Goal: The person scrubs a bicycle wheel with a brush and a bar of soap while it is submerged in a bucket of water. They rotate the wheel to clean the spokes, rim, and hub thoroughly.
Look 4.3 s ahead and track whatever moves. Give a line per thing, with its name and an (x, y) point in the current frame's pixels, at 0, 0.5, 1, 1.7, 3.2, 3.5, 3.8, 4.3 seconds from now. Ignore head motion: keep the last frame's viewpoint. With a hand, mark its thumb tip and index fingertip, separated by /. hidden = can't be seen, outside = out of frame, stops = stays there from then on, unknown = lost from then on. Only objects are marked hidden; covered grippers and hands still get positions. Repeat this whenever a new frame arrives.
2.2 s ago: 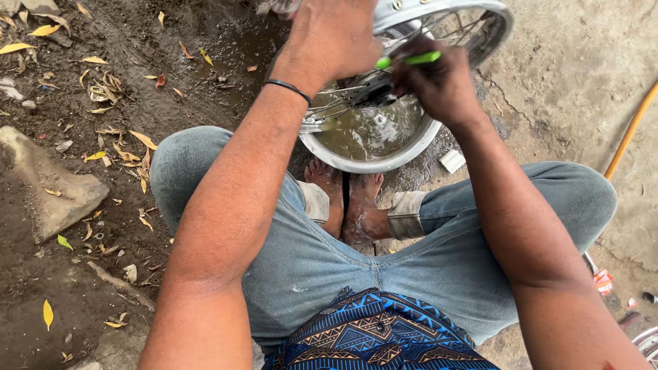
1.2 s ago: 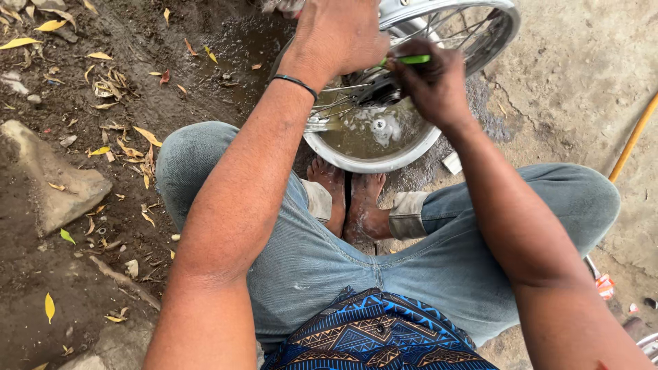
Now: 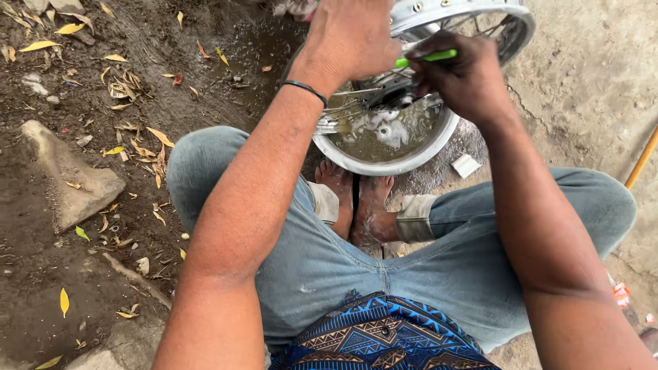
silver spoked wheel: (409, 60) (407, 55) (408, 55) (407, 51) (402, 55) (425, 52) (408, 56) (407, 60)
green toothbrush: (413, 60) (424, 48) (430, 41) (403, 52) (390, 64) (444, 53) (492, 42) (432, 59)
left hand: (381, 35)/(376, 10) (374, 31)/(370, 18) (376, 29)/(367, 19) (376, 26)/(368, 19) (372, 36)/outside (333, 68)/(333, 3) (371, 51)/(369, 9) (402, 53)/(390, 5)
right hand: (405, 61)/(403, 57) (428, 46)/(430, 49) (447, 38)/(452, 38) (410, 56)/(402, 55) (398, 62)/(402, 62) (455, 44)/(453, 50) (486, 37)/(488, 40) (421, 55)/(422, 50)

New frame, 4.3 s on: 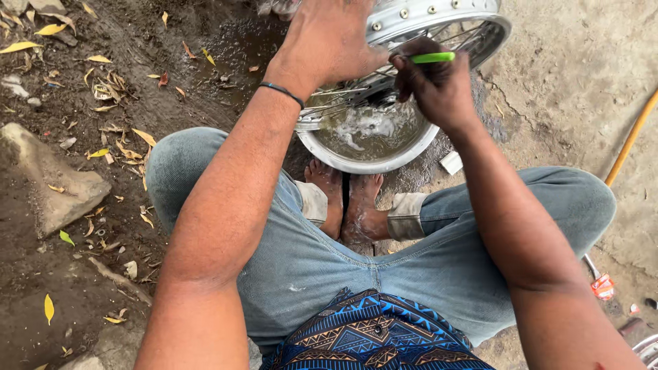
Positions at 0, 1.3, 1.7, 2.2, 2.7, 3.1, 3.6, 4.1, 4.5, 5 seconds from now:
green toothbrush: (417, 59) (417, 48) (397, 61) (425, 51) (415, 56) (421, 58) (413, 61) (451, 54) (423, 66) (421, 77)
left hand: (387, 52)/(374, 3) (382, 45)/(373, 2) (383, 44)/outside (385, 43)/outside (387, 48)/outside (387, 56)/outside (357, 68)/outside (392, 46)/outside (396, 48)/outside (395, 40)/outside
right hand: (406, 55)/(407, 49) (408, 50)/(410, 48) (422, 47)/(426, 47) (438, 39)/(440, 43) (402, 57)/(403, 59) (402, 58)/(404, 66) (415, 56)/(410, 59) (451, 54)/(465, 48) (425, 60)/(438, 67) (416, 61)/(426, 74)

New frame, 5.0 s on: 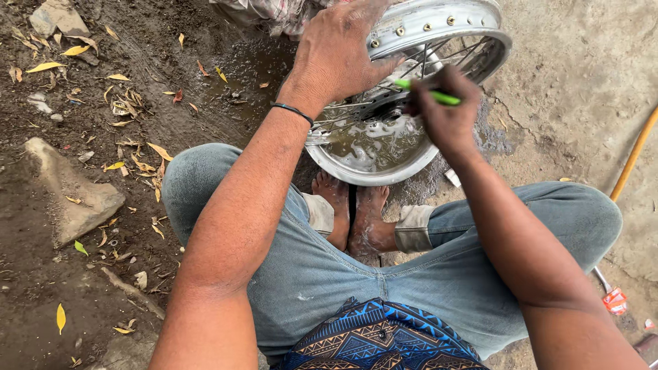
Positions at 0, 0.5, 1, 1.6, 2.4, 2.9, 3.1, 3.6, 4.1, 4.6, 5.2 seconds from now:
green toothbrush: (422, 91) (435, 79) (407, 87) (420, 84) (399, 91) (426, 85) (435, 81) (433, 84) (489, 94) (393, 103) (389, 103)
left hand: (396, 58)/outside (391, 56)/outside (393, 56)/outside (393, 55)/outside (394, 50)/outside (389, 58)/(378, 6) (391, 57)/(381, 4) (330, 99)/(320, 55) (386, 77)/(366, 16) (392, 79)/(379, 8) unknown
right hand: (417, 77)/(427, 89) (416, 77)/(423, 88) (407, 80)/(419, 89) (419, 77)/(429, 86) (407, 86)/(419, 88) (411, 87)/(421, 89) (413, 81)/(425, 87) (438, 84)/(444, 85) (476, 90)/(483, 90) (394, 97)/(399, 101) (387, 98)/(397, 101)

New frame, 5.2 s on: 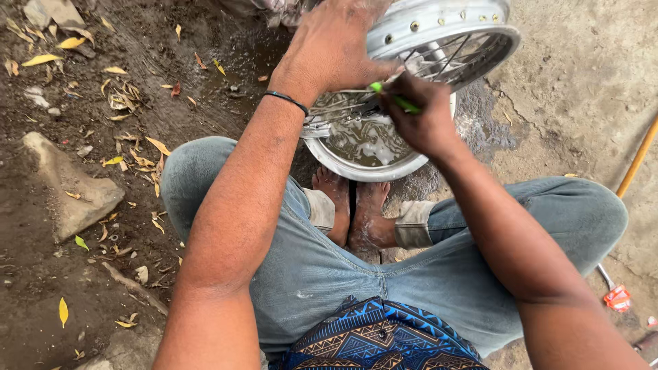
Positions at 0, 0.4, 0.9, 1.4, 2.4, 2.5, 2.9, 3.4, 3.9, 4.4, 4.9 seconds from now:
silver spoked wheel: (404, 64) (404, 65) (405, 63) (406, 67) (410, 70) (416, 69) (402, 65) stops
green toothbrush: (393, 98) (396, 99) (390, 96) (422, 94) (418, 94) (394, 89) (420, 83) (416, 106) (413, 106) (398, 99) (404, 104)
right hand: (390, 93)/(401, 95) (392, 95)/(408, 102) (393, 94)/(407, 99) (393, 93)/(407, 95) (417, 99)/(420, 93) (403, 100)/(405, 91) (421, 84)/(420, 79) (405, 101)/(400, 101) (410, 93)/(399, 98) (400, 90)/(390, 86) (402, 94)/(394, 91)

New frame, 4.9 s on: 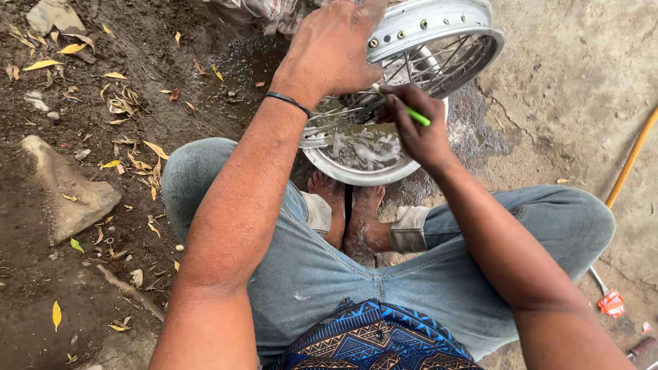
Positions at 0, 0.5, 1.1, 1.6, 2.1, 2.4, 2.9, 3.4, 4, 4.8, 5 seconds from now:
green toothbrush: (401, 106) (417, 108) (424, 100) (423, 94) (397, 102) (398, 105) (403, 96) (421, 99) (428, 87) (393, 140) (405, 135)
left hand: (370, 68)/(376, 6) (373, 67)/outside (377, 71)/(380, 5) (376, 70)/(379, 16) (375, 71)/(380, 14) (377, 75)/(383, 11) (379, 74)/outside (376, 73)/(387, 3) (375, 72)/(388, 3) (375, 70)/(373, 14) (382, 64)/(379, 10)
right hand: (400, 97)/(391, 94) (399, 99)/(396, 98) (409, 94)/(401, 97) (406, 91)/(406, 98) (400, 91)/(402, 101) (401, 93)/(407, 104) (403, 92)/(407, 100) (404, 96)/(409, 102) (412, 90)/(417, 89) (390, 148)/(393, 140) (398, 139)/(399, 134)

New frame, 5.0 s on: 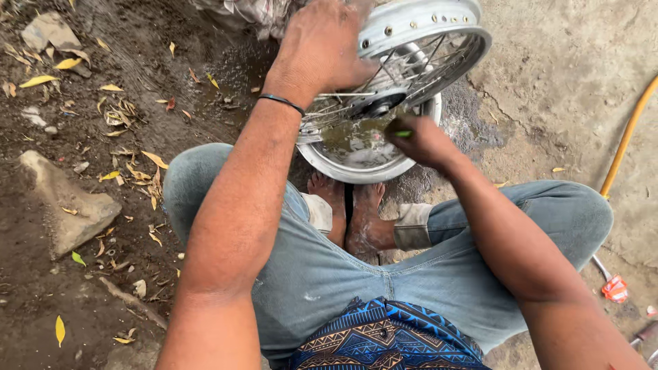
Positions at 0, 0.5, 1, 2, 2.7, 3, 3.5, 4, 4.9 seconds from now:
green toothbrush: (397, 134) (404, 101) (378, 111) (393, 109) (389, 106) (394, 100) (383, 112) stops
left hand: (368, 65)/(362, 12) (369, 54)/(355, 8) (370, 64)/(367, 4) (371, 71)/(372, 16) (373, 72)/(373, 17) (375, 76)/(374, 17) (372, 76)/(373, 14) (375, 77)/(376, 20) (373, 73)/(374, 5)
right hand: (390, 138)/(391, 133) (400, 95)/(394, 98) (366, 104)/(362, 101) (375, 102)/(370, 101) (374, 97)/(379, 99) (380, 97)/(384, 100) (376, 99)/(381, 102) (375, 98)/(383, 101) (382, 104)/(393, 112)

